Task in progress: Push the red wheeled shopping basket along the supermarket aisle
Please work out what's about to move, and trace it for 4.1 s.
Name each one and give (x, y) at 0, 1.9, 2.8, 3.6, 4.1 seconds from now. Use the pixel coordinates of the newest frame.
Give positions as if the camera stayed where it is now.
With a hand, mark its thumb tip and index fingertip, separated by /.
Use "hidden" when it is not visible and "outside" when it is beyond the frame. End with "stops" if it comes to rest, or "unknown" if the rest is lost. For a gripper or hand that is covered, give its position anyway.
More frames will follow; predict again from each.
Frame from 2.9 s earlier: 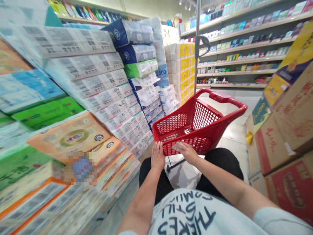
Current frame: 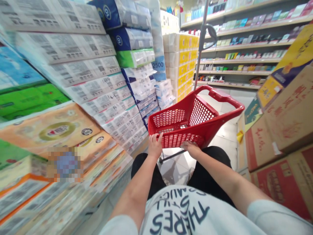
red wheeled shopping basket: (188, 121) (166, 122) stops
crumpled white wipe: hidden hidden (162, 128) (167, 140) (161, 138)
left hand: (159, 142)/(162, 134) (149, 141)/(150, 130) (150, 139)/(149, 129) (158, 145)/(155, 136) (157, 146)/(154, 138)

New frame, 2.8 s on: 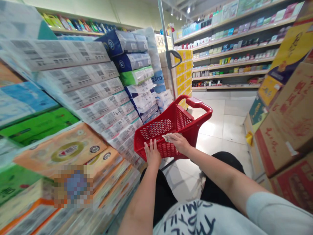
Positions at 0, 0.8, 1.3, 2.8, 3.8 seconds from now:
crumpled white wipe: (168, 138) (174, 150) (168, 148) (172, 143) (153, 155)
left hand: (157, 151)/(155, 140) (165, 155)/(161, 147) (165, 156)/(160, 149) (162, 145)/(158, 137) (147, 154)/(144, 146)
right hand: (171, 142)/(166, 140) (173, 151)/(169, 150) (168, 152)/(166, 151) (176, 146)/(172, 144) (153, 158)/(152, 158)

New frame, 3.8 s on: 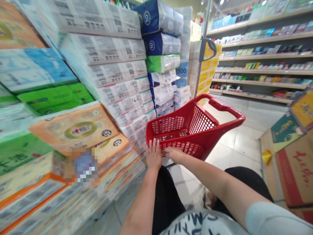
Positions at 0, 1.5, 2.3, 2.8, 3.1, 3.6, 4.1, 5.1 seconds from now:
crumpled white wipe: (165, 152) (193, 148) (201, 134) (209, 137) (196, 136) (169, 142) stops
left hand: (159, 150)/(158, 141) (187, 144)/(183, 135) (187, 142)/(185, 133) (178, 145)/(175, 136) (171, 146)/(169, 137) (165, 148)/(161, 139) (168, 148)/(165, 139) (169, 148)/(169, 139)
right hand: (165, 155)/(163, 155) (196, 149)/(190, 147) (206, 135)/(200, 130) (215, 138)/(211, 131) (200, 137)/(195, 133) (170, 143)/(167, 141) (174, 143)/(171, 140) (173, 141)/(171, 140)

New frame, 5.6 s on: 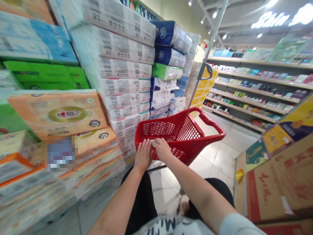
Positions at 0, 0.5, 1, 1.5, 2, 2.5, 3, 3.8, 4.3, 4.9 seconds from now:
crumpled white wipe: (153, 143) (202, 141) (167, 144) (156, 147) (201, 142) (183, 149) (185, 151) (186, 151) (176, 149) (153, 150)
left hand: (152, 150)/(152, 141) (184, 149)/(183, 140) (158, 150)/(157, 141) (153, 150)/(152, 141) (184, 148)/(181, 139) (161, 149)/(161, 141) (182, 148)/(181, 138) (184, 146)/(182, 140) (169, 148)/(169, 141) (151, 151)/(150, 142)
right hand: (155, 147)/(152, 143) (205, 141)/(201, 136) (170, 144)/(166, 141) (158, 147)/(155, 143) (204, 144)/(201, 139) (185, 152)/(182, 148) (189, 152)/(186, 147) (189, 150)/(186, 145) (180, 145)/(176, 140) (153, 151)/(150, 146)

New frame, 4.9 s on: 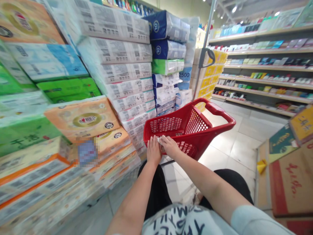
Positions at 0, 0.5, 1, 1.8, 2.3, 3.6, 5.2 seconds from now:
red wheeled shopping basket: (183, 131) (182, 130) (186, 134) (198, 128) (204, 128) (216, 126) (209, 124)
crumpled white wipe: (161, 144) (216, 132) (220, 133) (225, 130) (227, 134) (239, 135) (213, 139)
left hand: (159, 146)/(158, 138) (195, 140)/(191, 131) (198, 146)/(193, 134) (197, 133)/(198, 126) (198, 131)/(201, 125) (200, 127)/(204, 121) (213, 137)/(212, 127)
right hand: (162, 145)/(158, 141) (219, 127)/(216, 125) (223, 129)/(224, 131) (230, 129)/(230, 129) (234, 130)/(232, 130) (246, 133)/(242, 131) (213, 143)/(210, 137)

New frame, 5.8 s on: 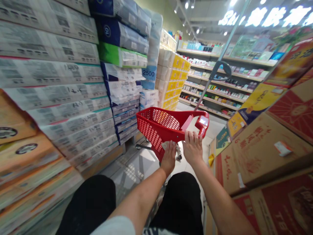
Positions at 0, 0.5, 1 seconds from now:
crumpled white wipe: (166, 146) (165, 152) (180, 149)
left hand: (172, 155)/(174, 143) (171, 155)/(169, 142) (178, 149)/(182, 146)
right hand: (184, 141)/(186, 130) (187, 141)/(185, 130) (176, 159)/(180, 150)

